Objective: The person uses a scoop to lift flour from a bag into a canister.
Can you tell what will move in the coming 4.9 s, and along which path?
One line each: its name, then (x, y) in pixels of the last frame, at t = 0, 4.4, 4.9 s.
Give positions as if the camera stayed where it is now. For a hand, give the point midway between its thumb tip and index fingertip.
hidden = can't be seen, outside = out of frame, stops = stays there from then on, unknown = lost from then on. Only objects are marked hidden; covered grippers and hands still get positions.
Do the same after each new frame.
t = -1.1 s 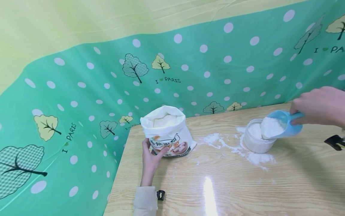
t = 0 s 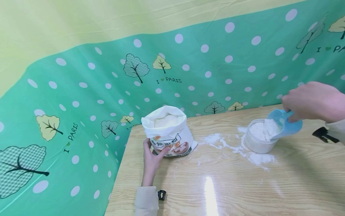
blue plastic scoop: (284, 124) hidden (266, 113)

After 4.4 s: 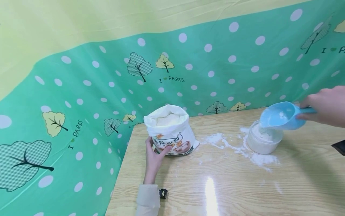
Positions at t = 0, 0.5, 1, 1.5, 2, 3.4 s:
blue plastic scoop: hidden (269, 113) (254, 117) (237, 126) (226, 135) (219, 147)

